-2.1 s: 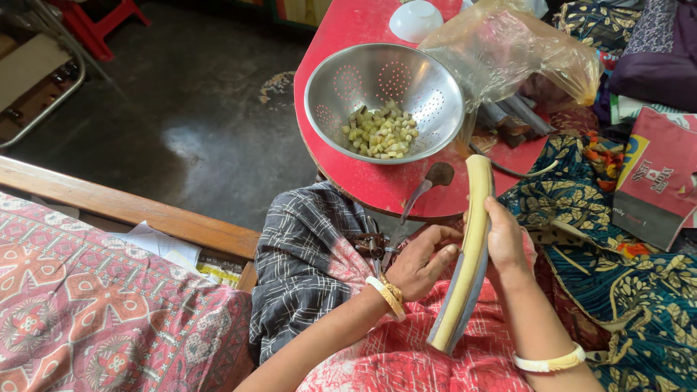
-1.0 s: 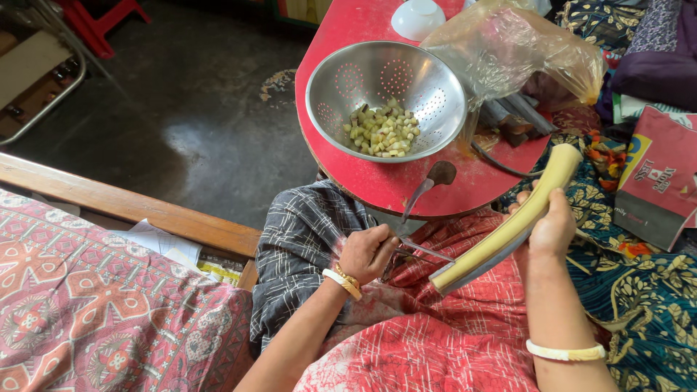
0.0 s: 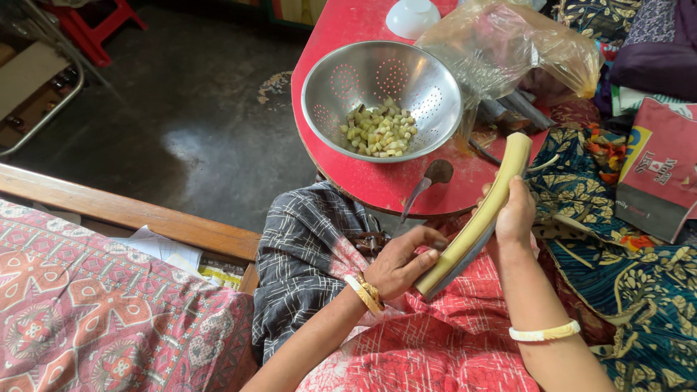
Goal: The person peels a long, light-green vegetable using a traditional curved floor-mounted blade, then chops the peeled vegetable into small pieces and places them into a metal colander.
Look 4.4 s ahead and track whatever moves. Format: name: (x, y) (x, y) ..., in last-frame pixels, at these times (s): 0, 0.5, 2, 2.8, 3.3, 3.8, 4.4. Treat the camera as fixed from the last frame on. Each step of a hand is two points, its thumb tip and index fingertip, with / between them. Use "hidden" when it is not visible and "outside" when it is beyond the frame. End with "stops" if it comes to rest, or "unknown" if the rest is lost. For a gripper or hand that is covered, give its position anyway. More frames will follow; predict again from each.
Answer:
long light-green vegetable stalk: (482, 221) (486, 222) (487, 273) (463, 281) (412, 272) (392, 250) (404, 243)
left hand: (436, 255)/(444, 238) (450, 264)/(435, 255) (405, 228)/(397, 225) (400, 219)/(395, 214) (397, 217)/(395, 207) (397, 219)/(406, 204) (405, 213)/(409, 200)
right hand: (518, 177)/(498, 176) (519, 178)/(499, 177) (475, 217)/(447, 224) (458, 224)/(440, 230) (429, 215)/(413, 225) (424, 197)/(411, 205) (426, 189)/(413, 196)

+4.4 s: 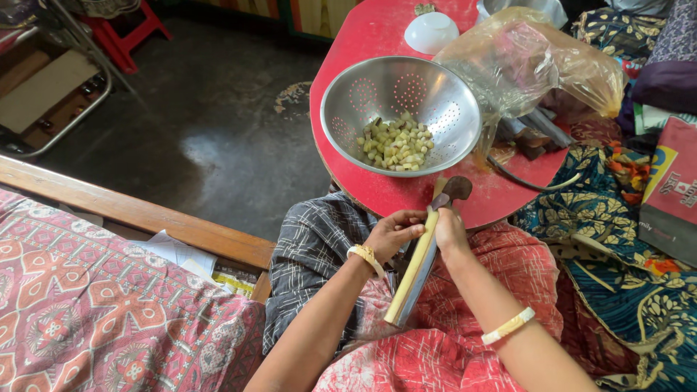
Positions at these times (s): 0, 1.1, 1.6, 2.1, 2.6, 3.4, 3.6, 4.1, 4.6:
long light-green vegetable stalk: (419, 259) (463, 256) (644, 261) (524, 287) (515, 301) (494, 295) (502, 291) (596, 272) outside
left hand: (422, 229)/(426, 216) (434, 217)/(424, 221) (433, 217)/(422, 219) (420, 232)/(412, 235) (428, 222)/(427, 216) (430, 217)/(424, 214) stops
right hand: (443, 205)/(429, 211) (486, 208)/(475, 214) (674, 209)/(634, 208) (510, 222)/(480, 230) (484, 245)/(456, 254) (478, 236)/(458, 240) (492, 231)/(474, 238) (619, 219)/(590, 215) outside

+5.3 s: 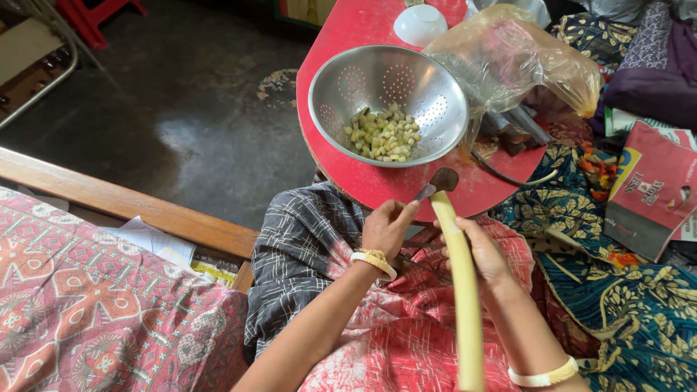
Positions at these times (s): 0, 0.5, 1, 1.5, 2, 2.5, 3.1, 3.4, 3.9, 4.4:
long light-green vegetable stalk: (463, 283) (425, 290) (418, 281) (434, 278) (468, 222) (563, 125) (548, 134) (548, 134) (558, 135) (551, 138)
left hand: (415, 206)/(409, 214) (425, 219)/(442, 226) (420, 219)/(447, 218) (434, 216)/(454, 230) (470, 193)/(483, 183) (436, 185)/(429, 160) (435, 203)/(433, 188) (434, 207)/(433, 193) (432, 212)/(429, 199) (428, 212)/(424, 201)
right hand: (458, 220)/(437, 226) (471, 209)/(452, 219) (502, 196)/(465, 207) (491, 192)/(476, 189) (487, 172)/(486, 153) (548, 126)/(590, 103) (529, 137)/(552, 129) (531, 136)/(550, 131) (530, 133)/(550, 128) (536, 137)/(554, 130)

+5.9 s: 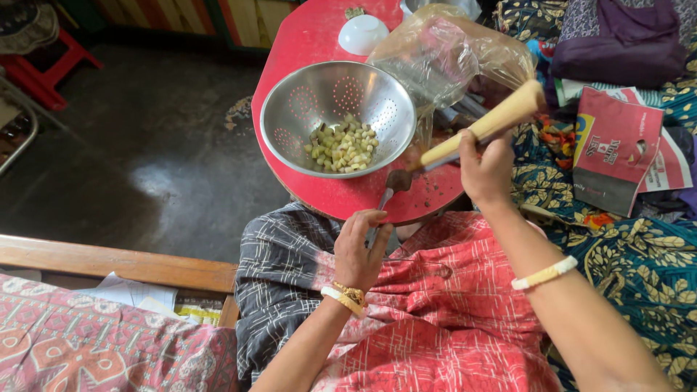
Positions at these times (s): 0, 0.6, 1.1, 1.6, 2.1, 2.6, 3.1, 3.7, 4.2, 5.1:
long light-green vegetable stalk: (482, 128) (488, 123) (514, 123) (535, 150) (441, 234) (391, 257) (398, 268) (407, 271) (391, 265) (414, 270)
left hand: (388, 228)/(381, 217) (387, 229)/(381, 218) (385, 226)/(377, 216) (384, 223)/(375, 211) (399, 233)/(396, 217) (388, 230)/(391, 221) (382, 225)/(389, 222) (382, 209)/(381, 197) (382, 204)/(384, 194) (390, 206)/(387, 195)
right hand: (472, 132)/(487, 123) (468, 125)/(483, 118) (524, 110)/(530, 107) (574, 120)/(566, 123) (473, 162)/(450, 178) (425, 193)/(405, 205) (411, 196)/(398, 212) (404, 194)/(388, 210) (402, 192)/(386, 207) (401, 199)/(394, 212)

